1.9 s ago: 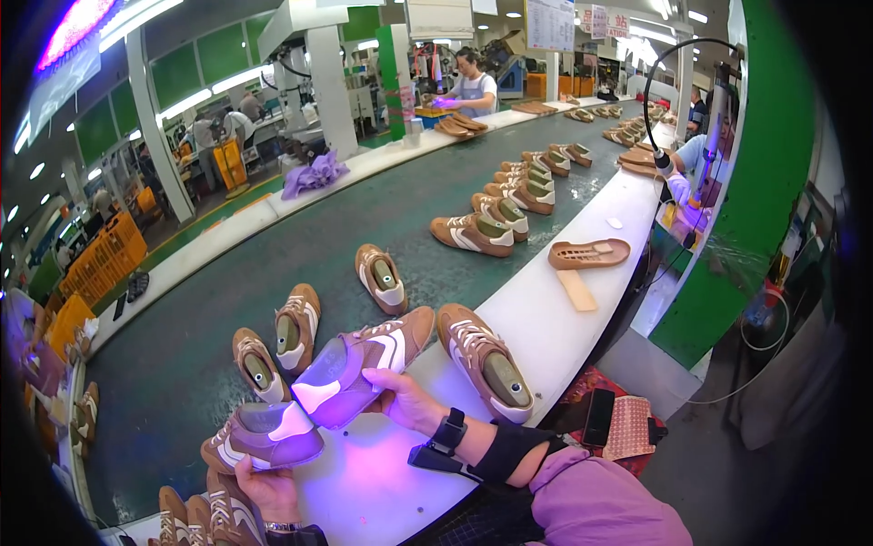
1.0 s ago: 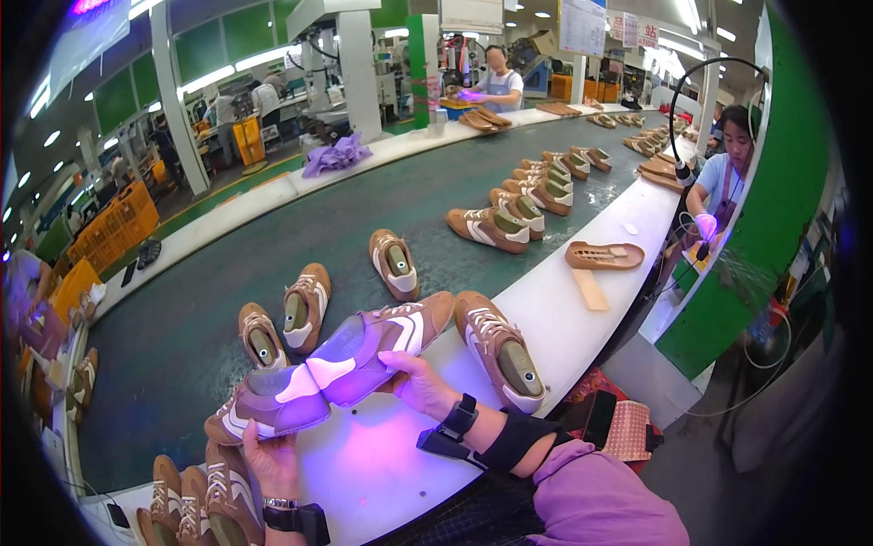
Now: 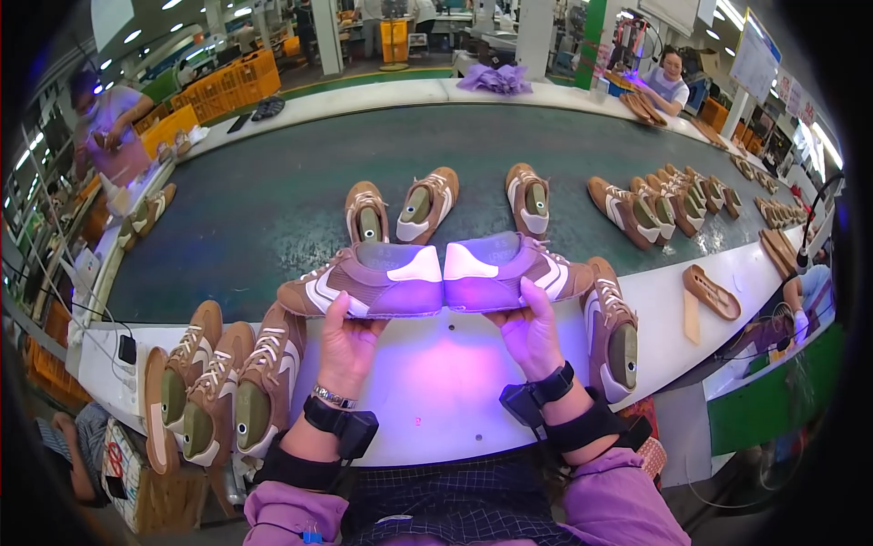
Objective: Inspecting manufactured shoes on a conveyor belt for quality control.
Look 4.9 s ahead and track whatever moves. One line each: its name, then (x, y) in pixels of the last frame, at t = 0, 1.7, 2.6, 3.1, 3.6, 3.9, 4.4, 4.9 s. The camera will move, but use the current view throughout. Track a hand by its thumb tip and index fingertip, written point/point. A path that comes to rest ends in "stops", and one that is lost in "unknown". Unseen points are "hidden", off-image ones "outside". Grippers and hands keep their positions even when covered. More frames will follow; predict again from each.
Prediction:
brown sneaker with white stripes: (363, 281) (349, 282) (340, 373) (332, 380) (292, 355) (290, 354) (298, 363) (284, 366)
brown sneaker with white stripes: (516, 273) (520, 277) (577, 317) stops
brown sneaker with white stripes: (366, 214) (366, 214) (366, 214) (366, 214) (366, 214) (366, 214) (347, 229) (373, 241)
left hand: (341, 292)/(356, 276) (341, 299)/(351, 280) (310, 382)/(332, 366) (310, 381)/(326, 367) (301, 417)/(268, 360) (307, 423)/(268, 368) (291, 419)/(271, 381) (334, 362)/(299, 308)
right hand: (527, 279)/(501, 268) (522, 293)/(509, 270) (645, 358)/(635, 329) (325, 407)/(351, 341) (289, 371)/(311, 321) (324, 255)/(344, 249) (335, 249)/(354, 243) (394, 275)/(378, 264)

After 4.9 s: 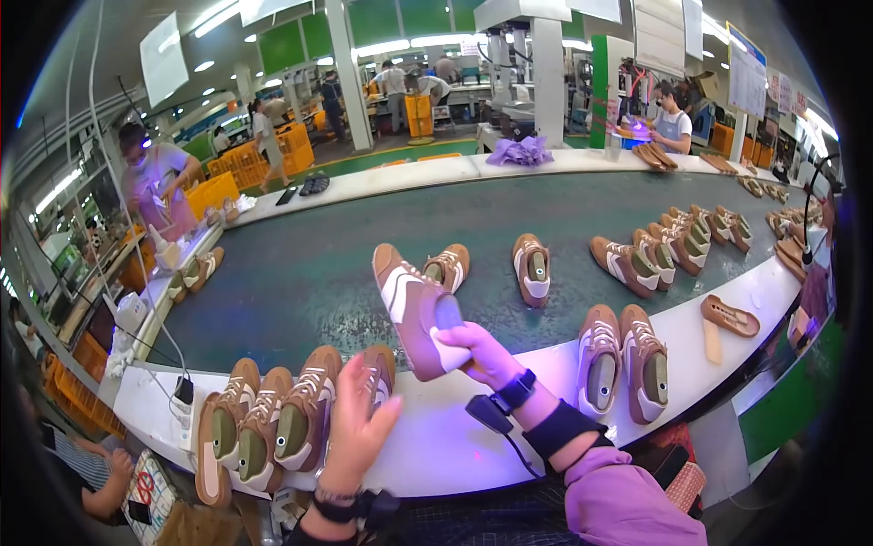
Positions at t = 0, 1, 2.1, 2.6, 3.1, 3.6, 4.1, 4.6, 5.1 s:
brown sneaker with white stripes: (417, 310) (382, 324) (376, 326) (399, 323) (414, 334) (425, 352) (431, 353) (438, 355) (427, 339)
brown sneaker with white stripes: (447, 268) (447, 268) (436, 288) (500, 278) (523, 308) (485, 330) (494, 344) (493, 356) (531, 326)
left hand: (396, 398)/(364, 360) (376, 337)/(394, 320) (359, 344)/(380, 325) (369, 340)/(412, 314) (388, 346)/(427, 328) (406, 360)/(442, 338) (439, 345)/(471, 333) (403, 348)/(443, 336) (399, 340)/(414, 321)
right hand: (440, 333)/(425, 326) (445, 323)/(471, 310) (446, 298)/(435, 291) (532, 320)/(508, 276) (533, 344)/(538, 297) (509, 352)/(489, 332) (513, 341)/(473, 352) (519, 334)/(481, 340) (554, 321)/(536, 309)

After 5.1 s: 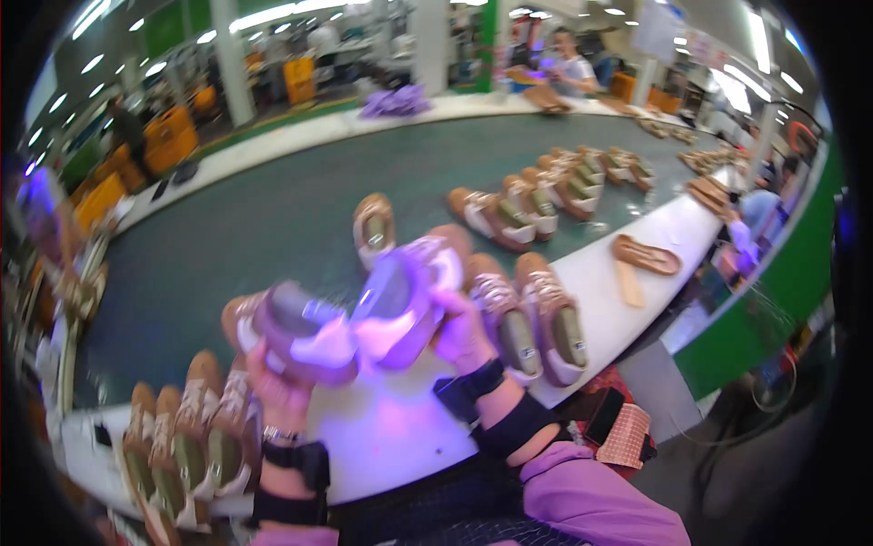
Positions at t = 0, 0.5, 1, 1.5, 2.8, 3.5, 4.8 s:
brown sneaker with white stripes: (292, 332) (279, 327) (279, 324) (275, 326) (315, 360) (315, 362) (303, 418)
brown sneaker with white stripes: (409, 296) (423, 288) (428, 284) (425, 285) (482, 350) (522, 340) (540, 338)
left hand: (259, 340)/(277, 311) (259, 335)/(276, 316) (262, 331)/(281, 313) (261, 333)/(282, 317) (284, 341)/(315, 315) (282, 344)/(312, 325) (246, 443)/(215, 404)
right hand: (433, 289)/(412, 276) (437, 285)/(419, 275) (442, 285)/(423, 275) (442, 291)/(422, 278) (515, 333)/(469, 332) (548, 363)/(535, 352) (287, 444)/(312, 374)

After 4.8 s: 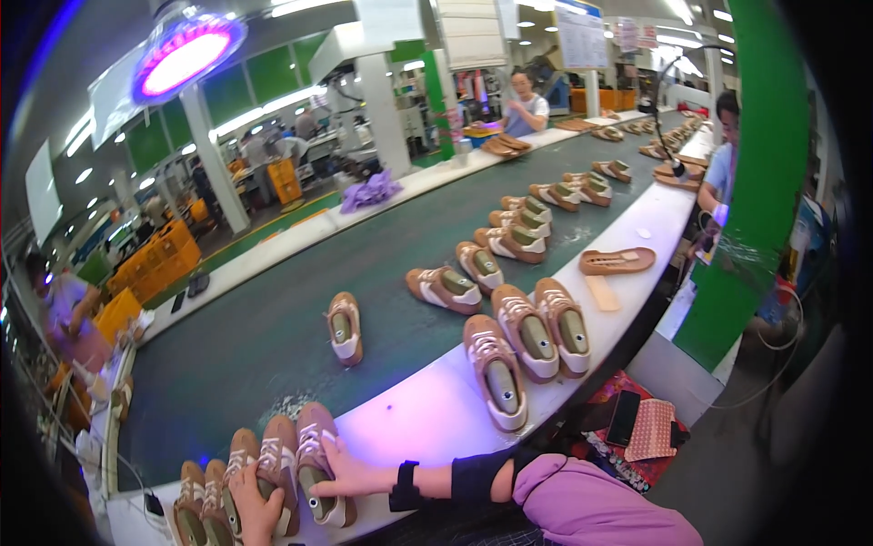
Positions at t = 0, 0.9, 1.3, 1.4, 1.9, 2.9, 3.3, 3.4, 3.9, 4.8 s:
brown sneaker with white stripes: (323, 461) (300, 459) stops
brown sneaker with white stripes: (494, 371) (494, 371) (494, 371) (494, 371) (494, 371) (494, 371) (485, 356) (492, 361) (460, 374) (433, 402)
brown sneaker with white stripes: (345, 328) (345, 328) (345, 328) (345, 328) (345, 328) (341, 351) (356, 383) (356, 383) (365, 386) (352, 388)
left hand: (283, 491)/(254, 463) (273, 489)/(250, 469) (359, 417)/(344, 386) (364, 387)/(357, 365) (335, 385)/(338, 384) (318, 382)/(337, 376) (331, 388)/(356, 372) (331, 389)/(357, 373) (339, 395)/(364, 375) (335, 398)/(355, 379)
right hand: (316, 487)/(331, 433) (346, 424)/(351, 418) (413, 352)/(416, 354) (399, 361)/(403, 361) (407, 357)/(412, 356) (370, 380)/(361, 377) (483, 386)/(486, 345) (504, 386)/(511, 348) (481, 416)/(479, 375) (438, 402)/(427, 399)

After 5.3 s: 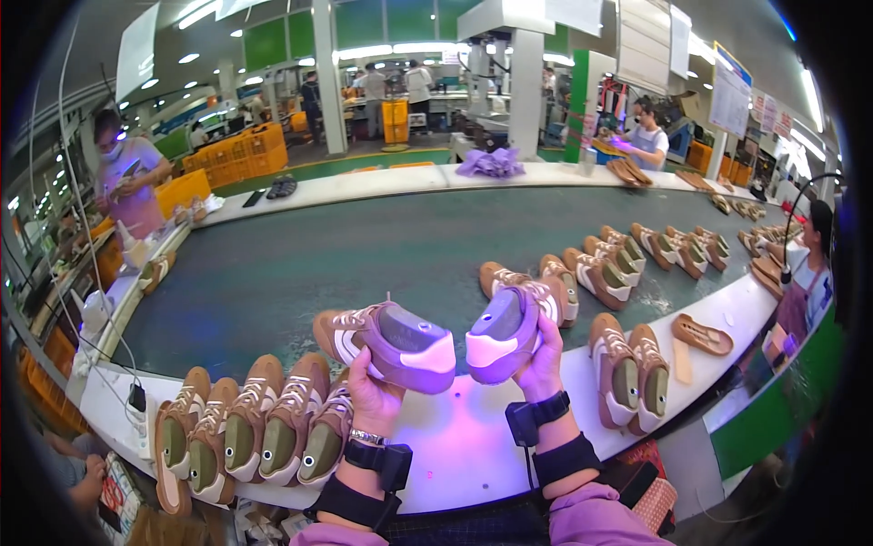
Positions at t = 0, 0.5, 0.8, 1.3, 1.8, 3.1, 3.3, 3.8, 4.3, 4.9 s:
brown sneaker with white stripes: (513, 330) (519, 329) (516, 333) (516, 333) (516, 334) (463, 344) (457, 345) (455, 353) (456, 360) (429, 313)
brown sneaker with white stripes: (386, 345) (383, 335) (385, 338) (384, 337) (384, 338) (341, 303) (344, 302) (327, 315) stops
left hand: (365, 348)/(377, 327) (362, 338)/(374, 328) (367, 339)/(376, 330) (368, 338)/(379, 330) (370, 341)/(381, 332) (325, 307)/(337, 297) (319, 310)/(329, 302) (385, 338)/(392, 343) (390, 346)/(392, 352) (399, 348)/(402, 350)
right hand: (544, 309)/(522, 295) (539, 321)/(523, 313) (535, 326)/(518, 317) unknown

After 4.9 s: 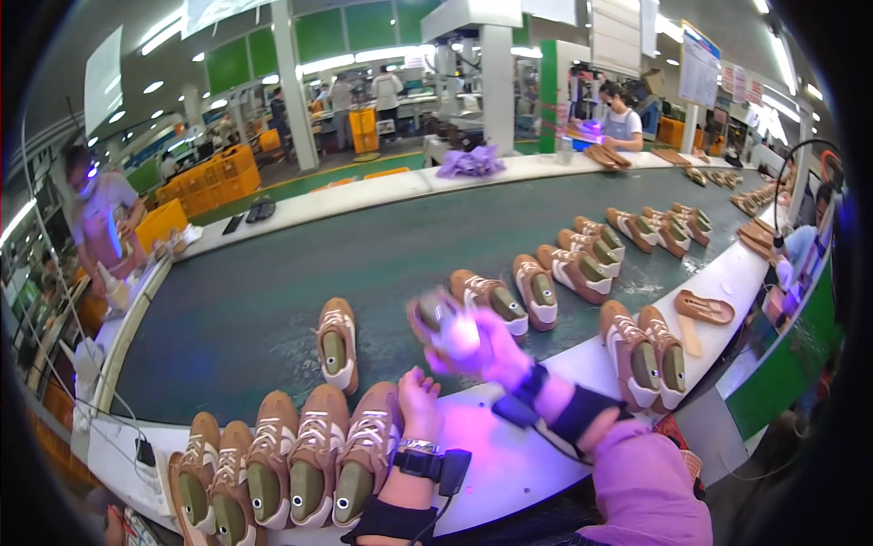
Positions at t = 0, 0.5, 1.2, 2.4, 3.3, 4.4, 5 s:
brown sneaker with white stripes: (446, 328) (393, 244) stops
brown sneaker with white stripes: (490, 300) (490, 300) (473, 321) (434, 369) (444, 368) (440, 377) (430, 357)
brown sneaker with white stripes: (535, 291) (535, 291) (535, 291) (525, 292) (514, 341) (549, 350) (569, 335)
left hand: (418, 366)/(420, 368) (409, 367)/(422, 368) (425, 362)/(434, 367) (417, 363)/(441, 354) (431, 394)/(448, 370) (420, 373)/(437, 352) (421, 359)/(426, 349)
right hand: (471, 303)/(439, 297) (404, 350)/(407, 344) (490, 325)/(482, 328) (533, 303)/(525, 299) (554, 374)/(529, 336) (564, 342)/(534, 339) (581, 334)/(560, 325)

